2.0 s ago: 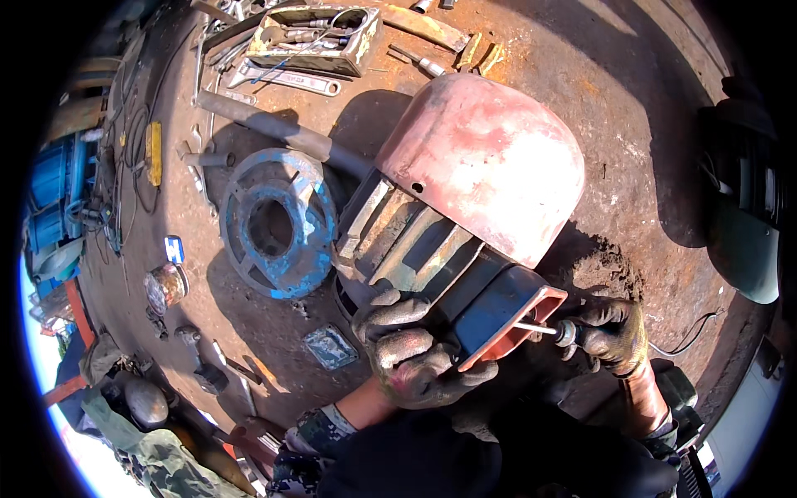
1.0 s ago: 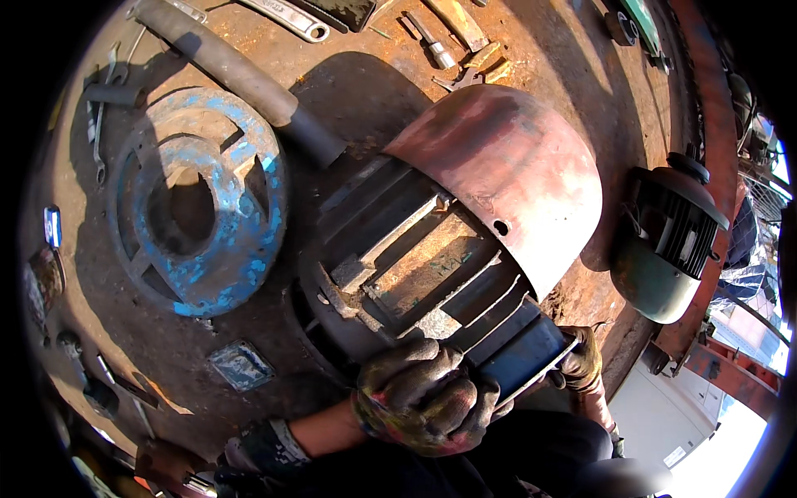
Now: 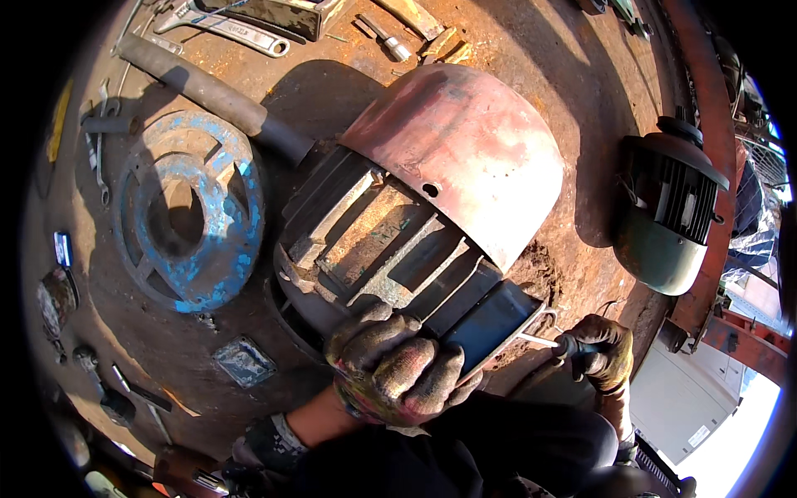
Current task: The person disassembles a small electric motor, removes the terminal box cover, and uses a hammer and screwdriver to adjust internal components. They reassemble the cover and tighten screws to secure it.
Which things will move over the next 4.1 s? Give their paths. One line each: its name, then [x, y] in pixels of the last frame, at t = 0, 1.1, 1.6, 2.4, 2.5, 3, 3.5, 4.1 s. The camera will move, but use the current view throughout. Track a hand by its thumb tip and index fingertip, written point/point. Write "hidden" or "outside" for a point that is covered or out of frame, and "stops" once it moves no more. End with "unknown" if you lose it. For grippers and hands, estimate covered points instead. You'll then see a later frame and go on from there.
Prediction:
electric motor with pink fan cover: [417, 218] [447, 220] [459, 230] [458, 221] [467, 220] [458, 228] [461, 223] [509, 267]
teal-handled screwdriver: [563, 346] [514, 364] [516, 367] [535, 391] [534, 393] [534, 383] [502, 375] [569, 369]
left hand: [470, 369]/[458, 357] [422, 336]/[408, 303] [435, 339]/[419, 304] [439, 339]/[419, 307] [446, 337]/[428, 306] [444, 335]/[419, 308] [449, 340]/[414, 305] [432, 488]/[452, 465]
right hand: [567, 352]/[563, 343] [543, 396]/[538, 371] [539, 401]/[534, 382] [566, 413]/[534, 396] [560, 421]/[532, 383] [552, 412]/[529, 390] [523, 436]/[524, 407] [571, 401]/[575, 377]

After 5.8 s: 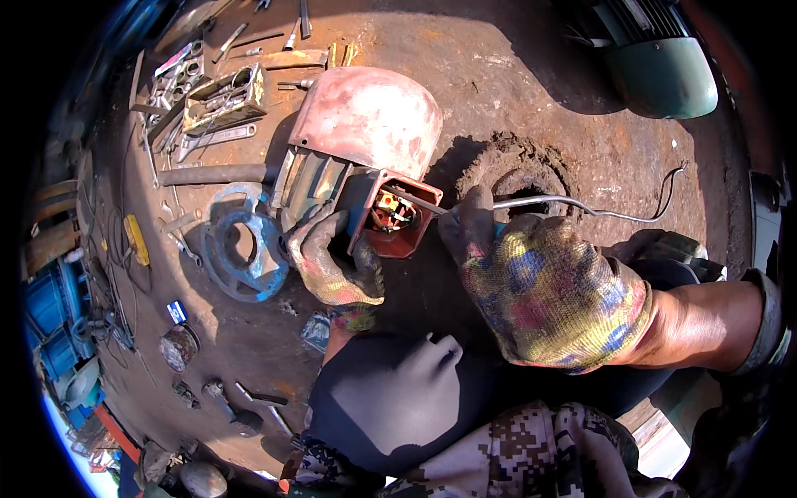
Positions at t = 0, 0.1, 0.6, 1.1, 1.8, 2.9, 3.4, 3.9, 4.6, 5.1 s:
teal-handled screwdriver: [436, 209] [447, 216] [516, 212] [496, 230] [544, 234] [474, 217] [504, 222] [512, 31] [481, 29] [467, 29]
flat rusty steel chisel bar: [294, 59] [294, 59] [294, 59] [294, 59] [294, 59] [294, 59] [294, 59] [294, 59] [280, 58] [250, 50]
left hand: [376, 250]/[351, 226] [363, 239]/[335, 222] [391, 243]/[349, 213] [402, 254]/[359, 231] [403, 252]/[371, 260] [401, 234]/[368, 255] [399, 241]/[375, 263] [399, 233]/[365, 247] [428, 245]/[380, 253] [422, 237]/[387, 246]
right hand: [520, 320]/[478, 265] [509, 280]/[490, 238] [530, 234]/[499, 183] [448, 190]/[483, 220] [531, 271]/[526, 198] [518, 258]/[465, 214] [507, 247]/[508, 211] [510, 31]/[518, 28] [314, 57]/[307, 43] [305, 22]/[315, 39]

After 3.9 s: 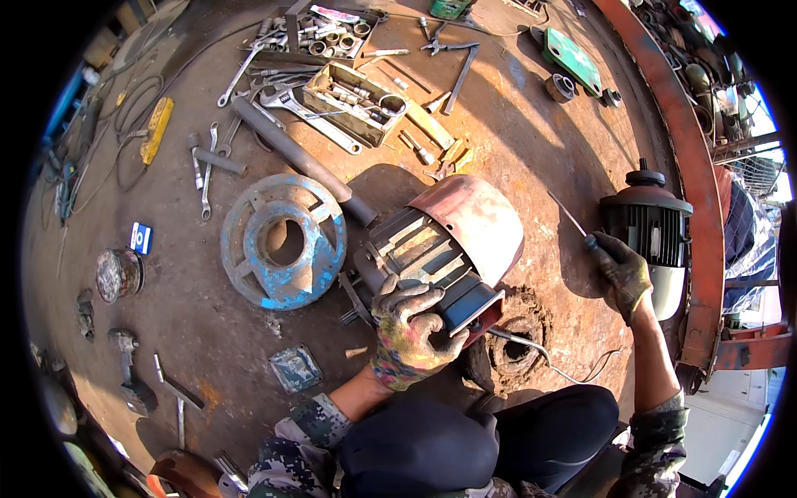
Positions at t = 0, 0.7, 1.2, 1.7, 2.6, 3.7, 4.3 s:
teal-handled screwdriver: [588, 239] [561, 213] [545, 199] stops
metal-handled hammer: [182, 406] [182, 406] [182, 406] [182, 406] [182, 406] [140, 316] [376, 249]
flat rusty steel chisel bar: [430, 126] [424, 119] [427, 99] [299, 132] [160, 387] [218, 386] [334, 422]
left hand: [460, 330]/[436, 328] [473, 348]/[443, 338] [472, 340]/[445, 334] [279, 241]/[332, 192] [166, 396]/[160, 386] [266, 389]/[242, 331] [344, 468]/[352, 420]
right hand: [594, 246]/[592, 239] [439, 138]/[440, 121] [471, 117]/[460, 132] [426, 152]/[409, 118] [486, 400]/[462, 380] [360, 426]/[342, 382] [531, 372]/[514, 350]

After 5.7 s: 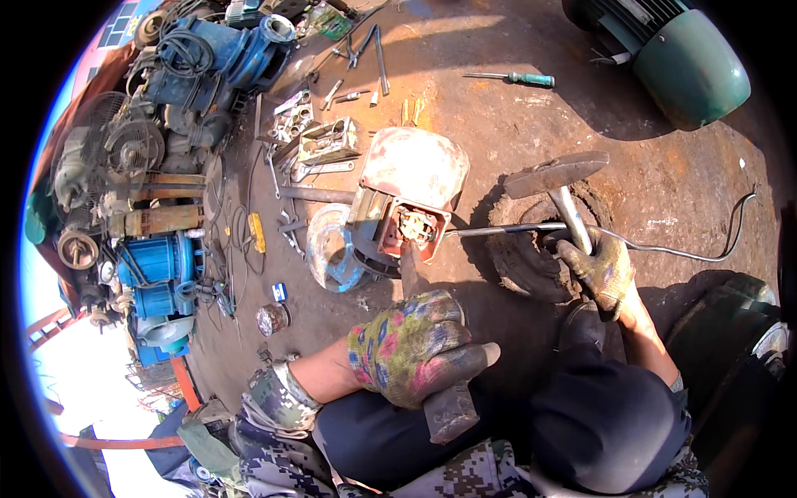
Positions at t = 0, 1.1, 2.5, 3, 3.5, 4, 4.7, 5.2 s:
metal-handled hammer: [563, 197] [671, 218] [492, 30] [471, 91] [575, 150] [639, 212] [740, 297] [705, 211]
flat rusty steel chisel bar: [430, 349] [412, 264] [512, 277] [459, 268] [467, 297] [475, 299] [484, 285] [489, 286]
left hand: [446, 393]/[494, 351] [424, 257]/[419, 224] [430, 362]/[467, 319] [533, 330]/[538, 303] [485, 321]/[529, 270] [465, 302]/[477, 255] [470, 293]/[479, 245] [476, 287]/[500, 241]
right hand: [560, 247]/[565, 253] [622, 275]/[625, 245] [427, 123]/[443, 125] [408, 139]/[433, 147] [558, 215]/[552, 209] [616, 296]/[610, 266] [623, 329]/[614, 287] [643, 251]/[635, 244]

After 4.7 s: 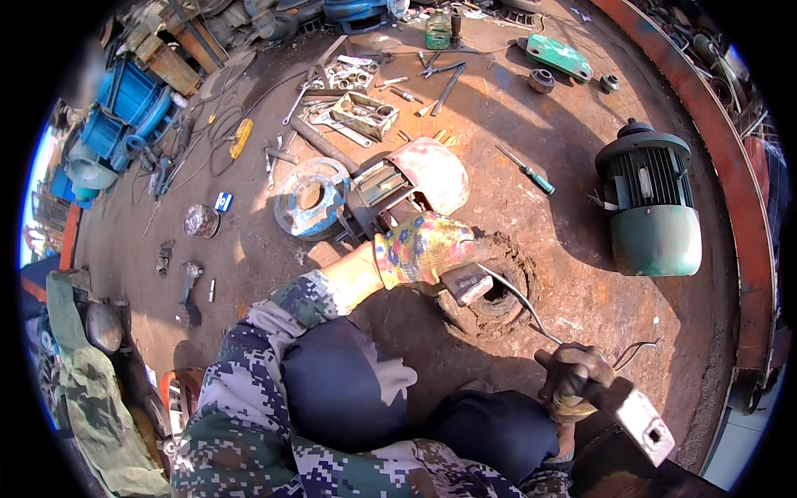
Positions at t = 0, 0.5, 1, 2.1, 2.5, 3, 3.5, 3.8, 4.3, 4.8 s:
metal-handled hammer: [619, 405] [614, 331] [599, 336] [523, 343] [648, 390] [611, 327] [601, 330] [595, 338] [592, 352] [575, 350]
flat rusty steel chisel bar: [461, 279] [459, 284] [449, 310] [458, 279] [459, 271] [470, 283] [472, 294] [470, 294] [469, 296] [470, 279]
left hand: [445, 280]/[475, 250] [445, 282]/[487, 257] [438, 313]/[479, 292] [447, 275]/[476, 254] [443, 273]/[463, 254] [449, 282]/[488, 254] [448, 299]/[502, 264] [448, 296]/[496, 264] [449, 300]/[499, 266] [450, 289]/[488, 255]
right hand: [540, 358]/[541, 329] [569, 317]/[564, 312] [558, 325]/[556, 318] [546, 334]/[547, 326] [580, 339]/[572, 329] [564, 310]/[556, 303] [548, 320]/[542, 315] [550, 322]/[544, 314] [540, 329]/[541, 325] [543, 339]/[545, 326]

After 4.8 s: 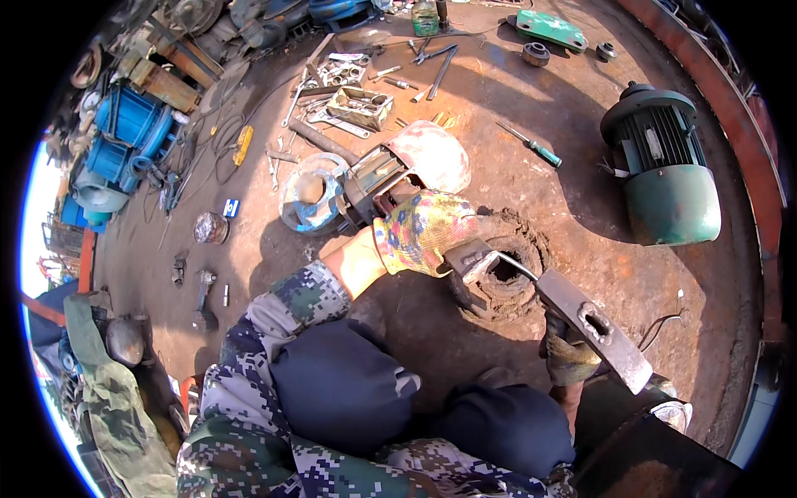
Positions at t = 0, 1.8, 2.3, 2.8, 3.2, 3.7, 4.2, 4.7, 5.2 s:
electric motor with pink fan cover: [402, 171] [402, 171] [395, 177] [432, 211] [422, 201] [401, 204] [397, 202] [397, 204] [403, 198]
metal-handled hammer: [590, 329] [503, 140] [488, 165] stops
flat rusty steel chisel bar: [466, 258] [272, 276] stops
left hand: [447, 272]/[483, 231] [280, 272]/[265, 262] [317, 235]/[318, 226] [365, 239]/[345, 205] [364, 223]/[346, 203] [333, 218]/[327, 206] [336, 215]/[332, 207] [333, 226]/[328, 215] [342, 224]/[336, 213]
right hand: [555, 319]/[556, 305] [525, 146]/[521, 155] [432, 118]/[447, 125] [418, 188]/[408, 171] [442, 209]/[419, 196] [449, 238]/[452, 225] [454, 264]/[449, 253] [431, 219]/[438, 229] [445, 209]/[449, 219]

